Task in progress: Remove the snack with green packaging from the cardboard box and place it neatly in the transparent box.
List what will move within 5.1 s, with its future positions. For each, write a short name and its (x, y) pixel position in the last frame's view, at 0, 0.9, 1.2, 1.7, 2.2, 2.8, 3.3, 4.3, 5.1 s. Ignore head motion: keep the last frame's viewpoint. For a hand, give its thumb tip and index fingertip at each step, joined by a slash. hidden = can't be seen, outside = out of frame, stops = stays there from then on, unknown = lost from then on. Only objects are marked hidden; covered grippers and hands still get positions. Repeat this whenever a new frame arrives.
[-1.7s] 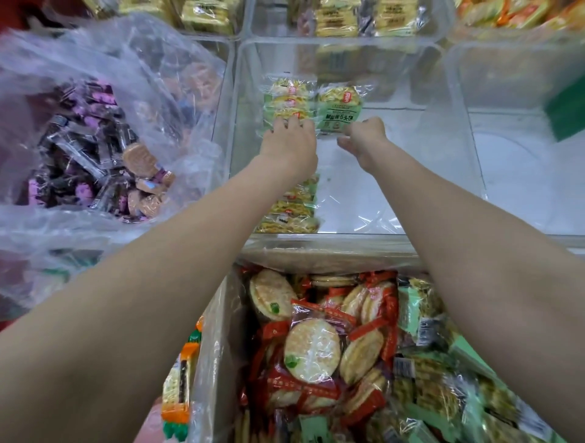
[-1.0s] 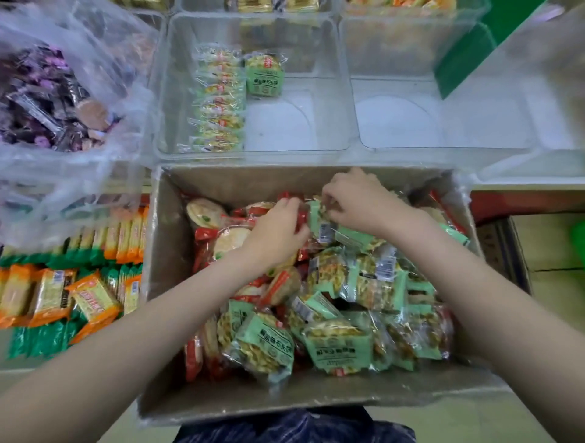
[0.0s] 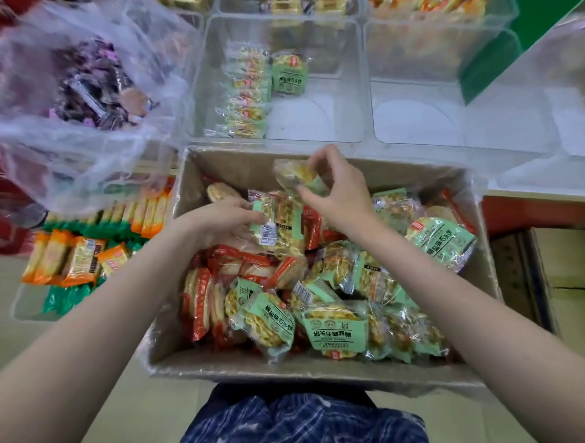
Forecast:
green snack packet: (277, 224) (268, 210) (273, 229) (283, 237) (377, 215) (317, 120) (289, 86) (290, 80) (290, 80)
green snack packet: (300, 178) (335, 178) (299, 200) (281, 209) (398, 183) (336, 115) (292, 98) (289, 99) (291, 111)
left hand: (268, 222)/(264, 219) (237, 219)/(272, 221) (248, 194)/(250, 188) (277, 223)/(269, 208) (354, 201)/(341, 220) (291, 113)/(292, 104) (259, 91)/(257, 76) (266, 87)/(275, 68) (301, 305)/(320, 286)
right hand: (295, 186)/(307, 169) (334, 162)/(331, 162) (312, 195)/(314, 179) (273, 236)/(288, 193) (392, 176)/(387, 177) (325, 110)/(327, 100) (277, 101)/(305, 78) (295, 104)/(319, 80) (362, 286)/(321, 259)

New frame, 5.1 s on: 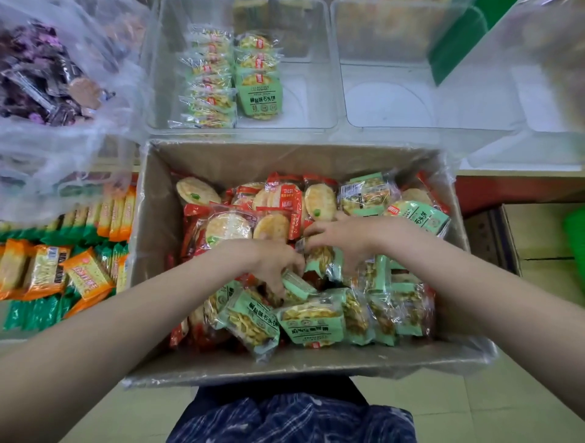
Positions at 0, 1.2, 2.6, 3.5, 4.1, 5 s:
green snack packet: (294, 286) (267, 224) (280, 226) (290, 237) (295, 162) (249, 79)
green snack packet: (324, 262) (298, 189) (296, 202) (299, 212) (323, 156) (257, 86)
green snack packet: (250, 321) (250, 321) (238, 237) (295, 263) (279, 197) (256, 118)
green snack packet: (220, 303) (220, 303) (220, 303) (251, 321) (235, 190) (250, 133)
left hand: (284, 299)/(302, 277) (236, 218)/(265, 205) (240, 232)/(233, 234) (259, 308)/(235, 291) (239, 177)/(237, 181) (228, 118)/(223, 89)
right hand: (344, 274)/(302, 250) (300, 192)/(309, 168) (296, 228)/(273, 210) (297, 216)/(289, 218) (323, 151)/(292, 155) (248, 100)/(255, 81)

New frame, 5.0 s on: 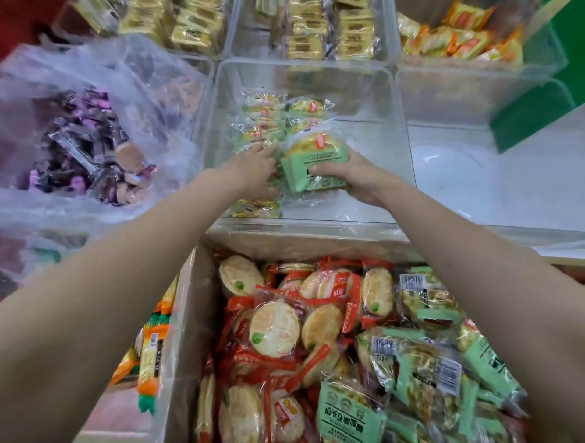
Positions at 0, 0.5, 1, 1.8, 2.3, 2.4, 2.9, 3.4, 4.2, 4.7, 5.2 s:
green snack packet: (315, 163) (307, 197) (309, 205) (304, 206) stops
green snack packet: (320, 210) (306, 171) hidden hidden (302, 176) stops
green snack packet: (305, 219) (305, 179) hidden hidden (303, 188) stops
green snack packet: (350, 416) (350, 416) (350, 416) (350, 416) (350, 416) (344, 410) (314, 335) (297, 314) (294, 315) (322, 328) (349, 117)
green snack packet: (379, 354) (379, 354) (379, 354) (379, 354) (379, 354) (381, 357) (381, 284) (337, 288) (382, 255) (340, 300) (358, 109)
green snack packet: (432, 384) (432, 384) (432, 384) (432, 384) (432, 384) (432, 384) (413, 323) (356, 305) stops
left hand: (277, 189)/(272, 155) (299, 160)/(291, 127) (295, 205)/(326, 171) (304, 204)/(321, 157) (352, 392)/(367, 363) (342, 402)/(368, 370) (321, 336)/(309, 332) (292, 308)/(292, 307) (279, 288)/(288, 293) (332, 316)/(324, 288) (316, 140)/(307, 135)
right hand: (306, 179)/(310, 152) (307, 216)/(342, 164) (321, 143)/(316, 159) (339, 121)/(328, 130) (392, 364)/(386, 332) (404, 398)/(380, 332) (390, 328)/(380, 263) (341, 308)/(351, 303) (396, 258)/(381, 241) (336, 280)/(343, 262) (338, 125)/(372, 67)

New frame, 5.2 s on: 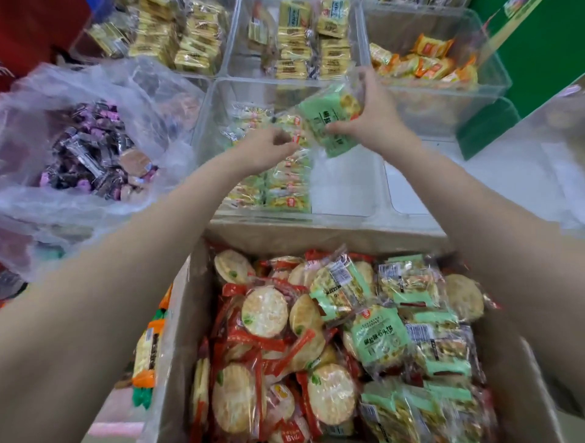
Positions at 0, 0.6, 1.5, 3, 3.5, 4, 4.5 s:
green snack packet: (334, 117) (326, 123) (326, 144) stops
green snack packet: (340, 288) (340, 288) (340, 288) (315, 336) (315, 306) (313, 310) (312, 267)
green snack packet: (378, 338) (378, 338) (378, 338) (372, 346) (382, 259) (359, 306) (349, 245)
left hand: (300, 142)/(292, 140) (307, 150)/(306, 130) (326, 175)/(323, 155) (311, 323)/(325, 311) (314, 367)/(303, 336) (313, 303)/(310, 288) (333, 243)/(328, 226)
right hand: (317, 128)/(344, 82) (334, 106)/(321, 86) (347, 138)/(343, 125) (368, 361)/(364, 309) (390, 283)/(394, 262) (370, 317)/(360, 301) (361, 256)/(349, 237)

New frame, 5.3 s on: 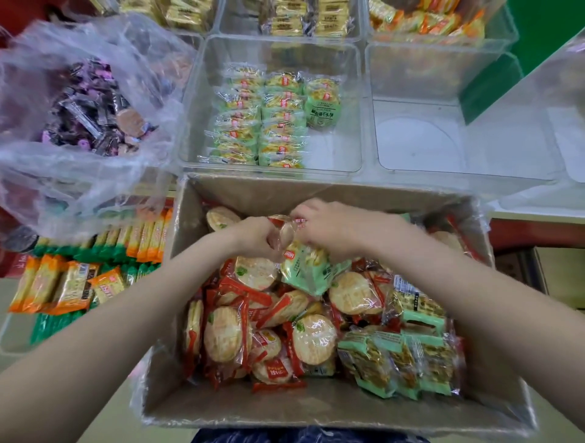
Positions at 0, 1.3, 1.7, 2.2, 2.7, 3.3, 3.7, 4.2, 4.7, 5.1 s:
green snack packet: (302, 260) (322, 124) (319, 122) (316, 113) (322, 111) stops
green snack packet: (315, 265) (322, 131) (318, 130) (316, 130) (325, 133) (343, 138) stops
green snack packet: (395, 241) (395, 241) (395, 241) (395, 241) (395, 241) (397, 246) (390, 237) (319, 243) (320, 250) (310, 241)
green snack packet: (416, 301) (416, 301) (416, 301) (416, 301) (416, 301) (416, 296) (449, 234) (376, 260) (370, 271) (387, 249)
left hand: (284, 258)/(277, 255) (301, 155)/(295, 129) (302, 158)/(292, 129) (304, 158)/(294, 128) (319, 133)/(328, 128) (386, 236)/(437, 222) (380, 230)/(392, 198) (317, 254)/(311, 232) (317, 239)/(309, 223) (296, 232)/(301, 222)
right hand: (329, 249)/(294, 239) (323, 126)/(313, 113) (325, 130)/(317, 109) (331, 122)/(327, 106) (328, 116)/(329, 108) (414, 299)/(408, 259) (447, 255)/(453, 229) (380, 289)/(374, 249) (379, 279)/(359, 223) (387, 250)/(383, 223)

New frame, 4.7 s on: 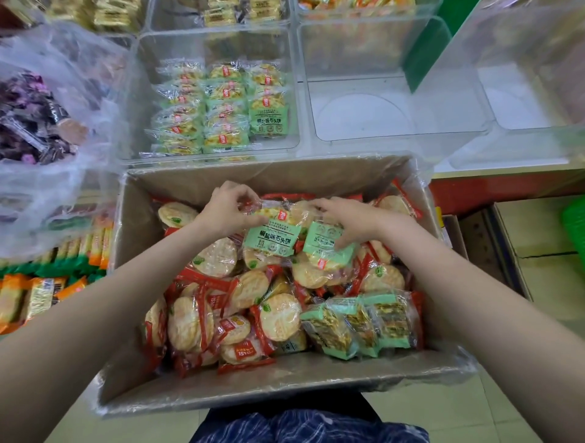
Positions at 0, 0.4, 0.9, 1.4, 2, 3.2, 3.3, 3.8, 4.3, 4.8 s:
green snack packet: (274, 230) (261, 222) (251, 160) (253, 91) (261, 123) (267, 118) stops
green snack packet: (327, 244) (327, 216) (260, 147) (258, 99) (261, 138) (267, 134) stops
green snack packet: (329, 332) (329, 332) (329, 332) (329, 332) (329, 332) (319, 313) (307, 280) (270, 253) (255, 234) (237, 226)
green snack packet: (359, 325) (359, 325) (359, 325) (359, 325) (359, 325) (347, 302) (330, 268) (303, 195) (299, 222) (321, 229)
left hand: (268, 219)/(259, 205) (244, 214)/(248, 204) (240, 128)/(257, 138) (245, 108)/(237, 90) (212, 143)/(231, 130) (321, 308)/(326, 283) (310, 270)/(307, 247) (268, 236)/(266, 237) (243, 230)/(242, 221) (211, 236)/(242, 230)
right hand: (335, 250)/(311, 199) (323, 216)/(321, 192) (261, 148)/(292, 141) (256, 114)/(255, 67) (271, 136)/(260, 93) (343, 301)/(337, 287) (326, 258)/(323, 251) (305, 177)/(306, 171) (304, 221)/(313, 193) (318, 238)/(310, 228)

